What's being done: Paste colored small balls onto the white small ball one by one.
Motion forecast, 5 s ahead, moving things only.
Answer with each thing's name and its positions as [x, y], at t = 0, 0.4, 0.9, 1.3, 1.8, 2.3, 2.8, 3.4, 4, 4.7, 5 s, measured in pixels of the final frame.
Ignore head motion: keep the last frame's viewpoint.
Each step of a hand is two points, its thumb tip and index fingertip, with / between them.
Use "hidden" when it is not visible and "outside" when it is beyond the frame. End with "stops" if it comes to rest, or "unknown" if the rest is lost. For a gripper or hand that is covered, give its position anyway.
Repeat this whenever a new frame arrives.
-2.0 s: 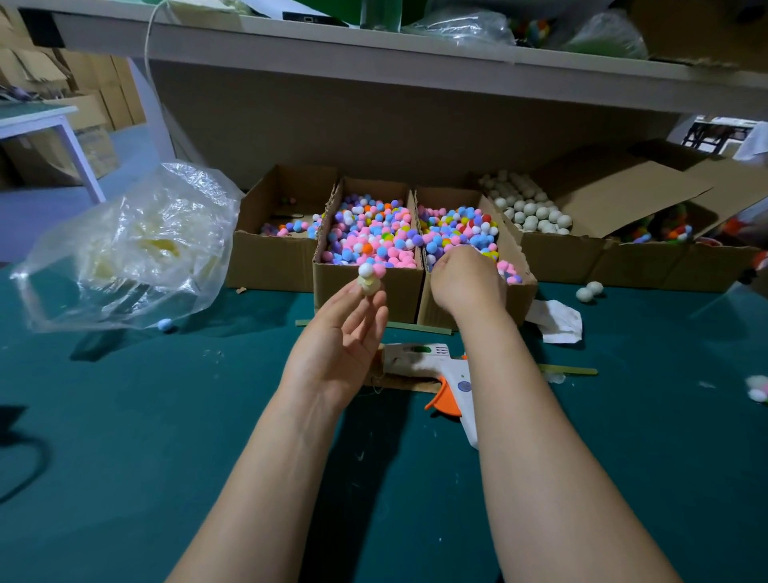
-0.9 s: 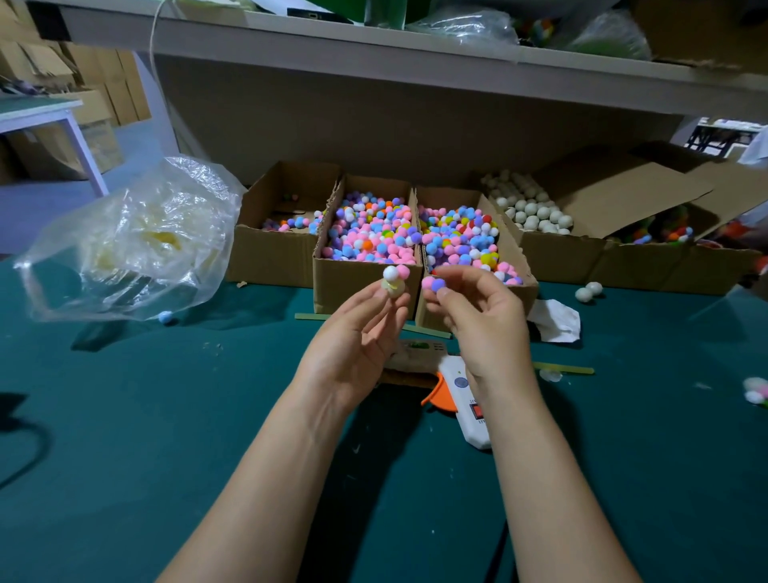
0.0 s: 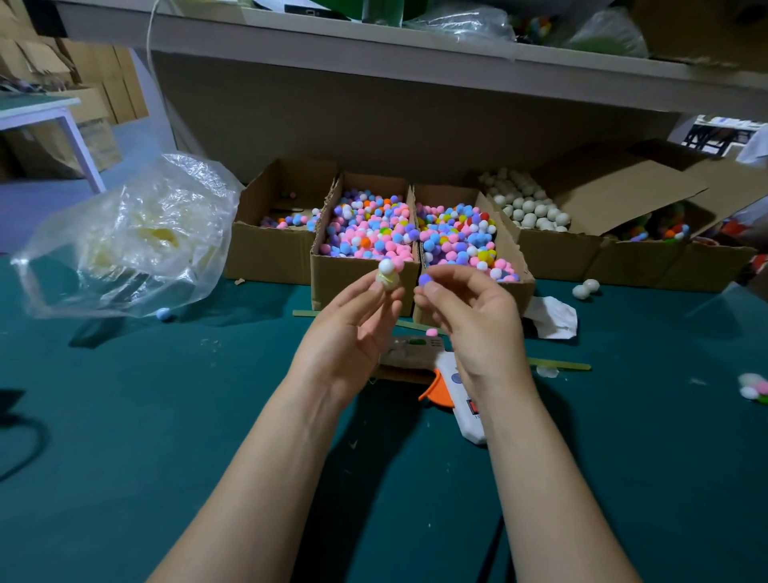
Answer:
white base ball with glued pompoms: [389, 275] [401, 281] [405, 282] [405, 286] [407, 290] [409, 292] [408, 293] [405, 296] [410, 300] [330, 184] [338, 164]
purple pompom: [425, 280] [418, 276] [420, 279] [417, 282] [418, 285] [419, 289] [418, 288] [416, 292] [420, 293] [337, 172] [345, 155]
left hand: [387, 287]/[393, 273] [399, 291]/[409, 275] [399, 289]/[412, 273] [398, 294]/[412, 280] [398, 298]/[410, 284] [399, 300]/[411, 287] [399, 302]/[411, 288] [397, 303]/[409, 292] [401, 307]/[414, 298] [331, 196]/[341, 196] [342, 173]/[345, 175]
right hand: [422, 281]/[425, 271] [418, 278]/[423, 270] [423, 278]/[420, 272] [422, 283]/[418, 267] [422, 283]/[420, 276] [424, 283]/[421, 276] [426, 282]/[419, 275] [423, 287]/[421, 284] [421, 288]/[423, 289] [368, 225]/[372, 213] unknown

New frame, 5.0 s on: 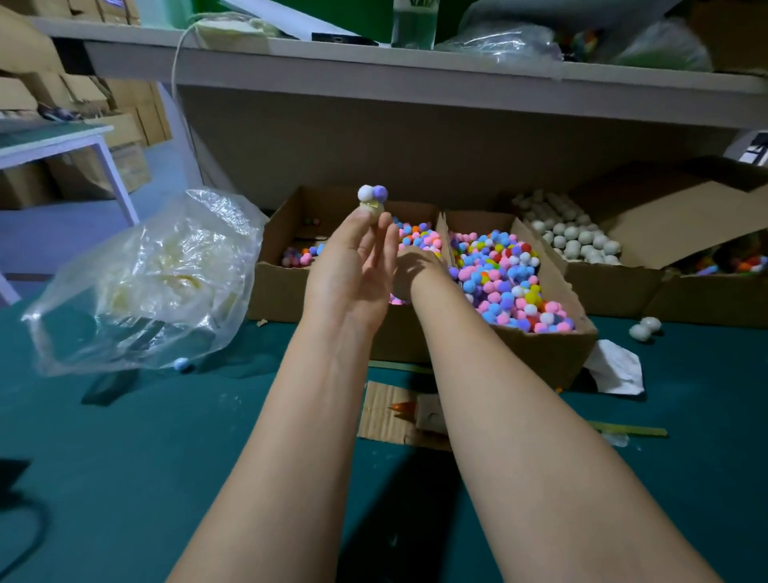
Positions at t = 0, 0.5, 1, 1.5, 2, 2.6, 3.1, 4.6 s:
white base ball with glued pompoms: [371, 203] [377, 228] [391, 305] [441, 344] [447, 354] [450, 360] [458, 366] [425, 345]
purple pompom: [379, 194] [389, 220] [417, 269] [453, 332] [460, 338] [464, 344] hidden [429, 330]
yellow pompom: hidden hidden hidden [466, 349] [462, 357] [466, 358] [470, 363] [439, 338]
left hand: [375, 214]/[378, 214] [383, 240]/[385, 235] [392, 309]/[402, 310] [438, 355]/[453, 337] [445, 364]/[464, 345] [444, 370]/[465, 355] [451, 381]/[471, 364] [424, 355]/[431, 342]

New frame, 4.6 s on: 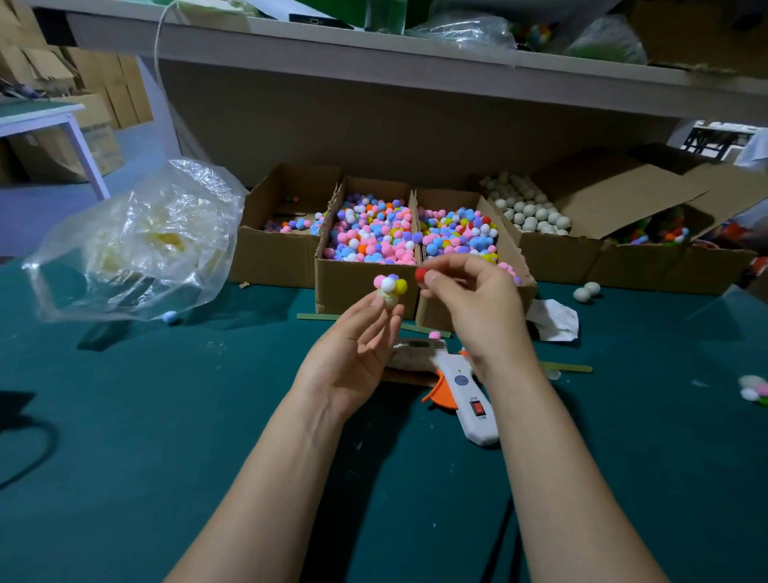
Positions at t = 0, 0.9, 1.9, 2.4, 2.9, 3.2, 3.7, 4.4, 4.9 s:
purple pompom: [392, 279] [403, 279] [404, 280] [406, 277] [408, 281] [409, 283] [413, 283] hidden hidden
red pompom: [421, 274] [410, 295] [413, 295] [409, 296] [399, 295] [400, 297] [401, 293] [395, 291] [390, 286]
left hand: [387, 299]/[395, 291] [395, 302]/[401, 288] [396, 301]/[404, 289] [393, 302]/[405, 280] [386, 296]/[404, 281] [389, 300]/[403, 284] [386, 292]/[400, 283] [388, 289]/[404, 278] [388, 293]/[405, 278]
right hand: [424, 269]/[422, 261] [412, 294]/[413, 290] [417, 295]/[417, 280] [416, 290]/[415, 271] [408, 295]/[405, 267] [411, 295]/[410, 274] [412, 293]/[416, 274] [409, 289]/[411, 282] [405, 289]/[407, 276]

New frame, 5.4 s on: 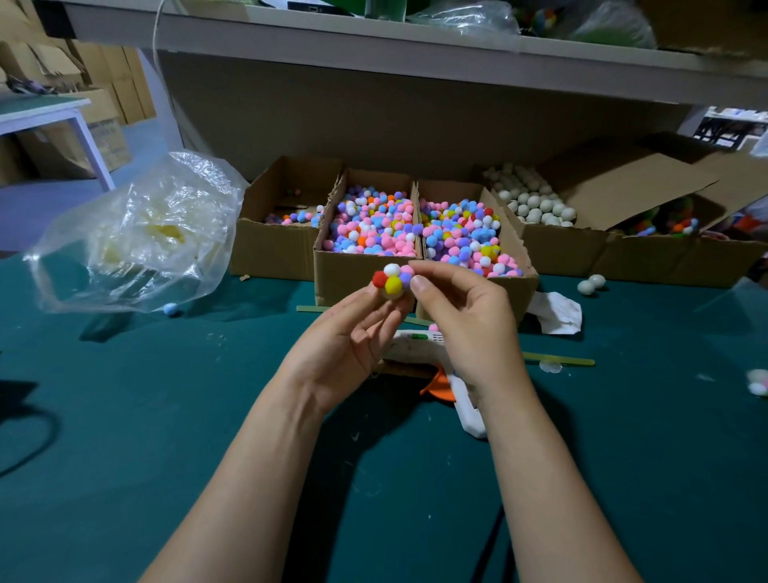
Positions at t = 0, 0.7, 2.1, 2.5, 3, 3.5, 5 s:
white base ball with glued pompoms: [392, 282] [394, 290] [405, 300] [404, 299] [371, 281] [372, 276] [388, 282]
purple pompom: [406, 279] [406, 283] hidden hidden [364, 273] [362, 264] [377, 268]
yellow pompom: [394, 285] [398, 293] hidden hidden hidden [373, 259] [387, 264]
red pompom: [379, 279] [383, 287] hidden hidden [385, 275] [386, 267] [402, 269]
left hand: [384, 284]/[406, 275] [388, 293]/[408, 284] [398, 307]/[406, 300] [388, 293]/[403, 298] [367, 285]/[379, 284] [371, 284]/[379, 279] [384, 289]/[396, 275]
right hand: [411, 277]/[407, 261] [408, 282]/[406, 271] [424, 289]/[418, 286] [423, 291]/[416, 286] [436, 246]/[430, 229] [430, 242]/[430, 236] [405, 277]/[406, 270]

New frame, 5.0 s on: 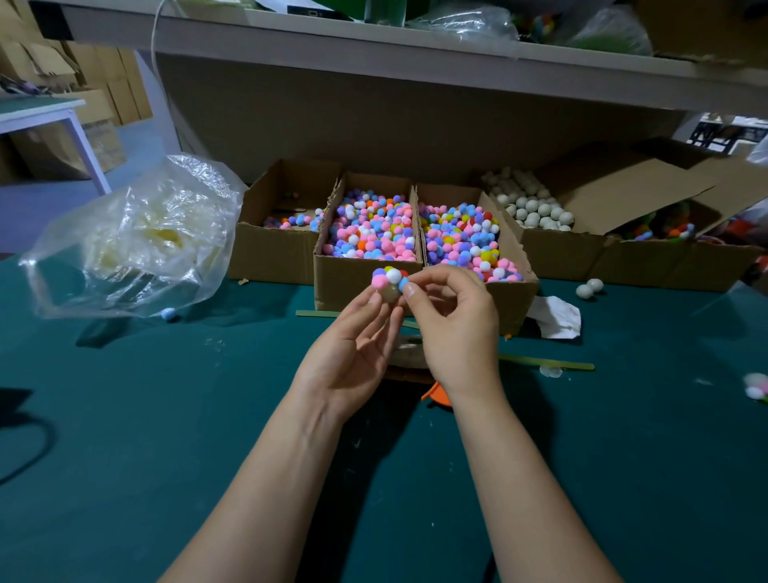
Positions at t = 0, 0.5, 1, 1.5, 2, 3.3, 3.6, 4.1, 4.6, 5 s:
white base ball with glued pompoms: [389, 287] [385, 287] [379, 281] [401, 295] [400, 296] [331, 212] [357, 235] [402, 276] [395, 274] [406, 279]
light blue pompom: [403, 284] [397, 282] [394, 277] [413, 287] [413, 290] [343, 203] [369, 225] [418, 270] [408, 265] [421, 272]
orange pompom: hidden hidden hidden hidden hidden hidden [404, 215] [411, 277] [397, 270] [406, 278]
left hand: [386, 294]/[397, 280] [382, 294]/[395, 284] [377, 291]/[390, 280] [397, 304]/[413, 290] [396, 304]/[412, 290] [331, 219]/[342, 216] [355, 244]/[362, 232] [395, 287]/[403, 271] [389, 287]/[400, 273] [400, 291]/[419, 281]
right hand: [406, 282]/[407, 275] [403, 283]/[406, 274] [436, 241]/[432, 228] [415, 286]/[415, 280] [416, 288]/[415, 284] [376, 200]/[371, 188] [400, 212]/[394, 196] [413, 273]/[415, 271] [413, 274]/[432, 272] [398, 286]/[408, 275]

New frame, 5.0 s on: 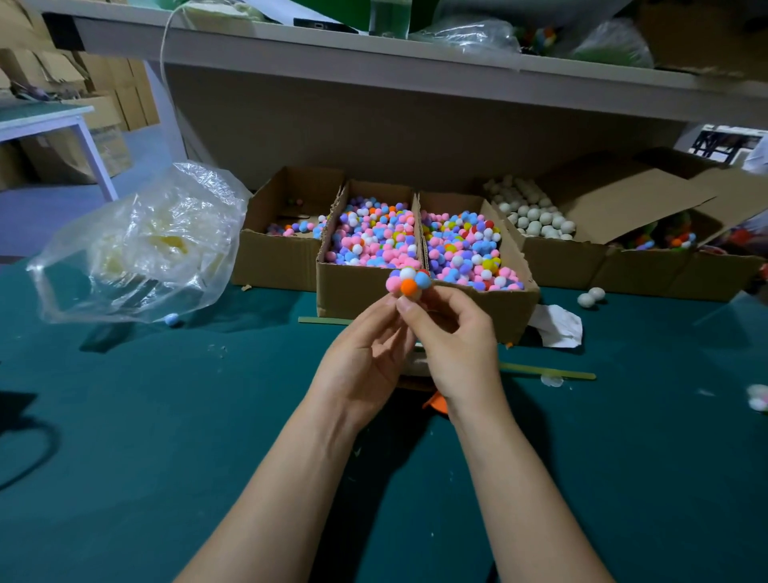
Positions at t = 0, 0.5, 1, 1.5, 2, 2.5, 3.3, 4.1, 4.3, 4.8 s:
white base ball with glued pompoms: [408, 287] [402, 291] [424, 289] [416, 296] [413, 299] [411, 298] hidden [385, 329] [393, 323] [382, 320]
light blue pompom: [422, 280] [413, 280] [436, 278] [427, 286] [423, 288] [421, 289] hidden [390, 310] [400, 306] hidden
orange pompom: [408, 286] [399, 289] [426, 281] [417, 289] [413, 291] [411, 292] hidden [381, 314] [392, 309] [381, 307]
left hand: [401, 299]/[420, 289] [384, 297]/[400, 303] [354, 309]/[377, 310] [338, 296]/[356, 303] [306, 303]/[326, 291] [293, 300]/[296, 295] [377, 287]/[384, 253] [319, 253]/[393, 264] [313, 255]/[352, 257] [348, 265]/[356, 240]
right hand: [399, 295]/[410, 284] [396, 294]/[405, 293] [424, 287]/[418, 295] [415, 292]/[406, 305] [409, 294]/[409, 305] [407, 295]/[409, 307] [377, 332]/[367, 347] [383, 324]/[375, 350] [392, 317]/[383, 340] [362, 328]/[356, 347]

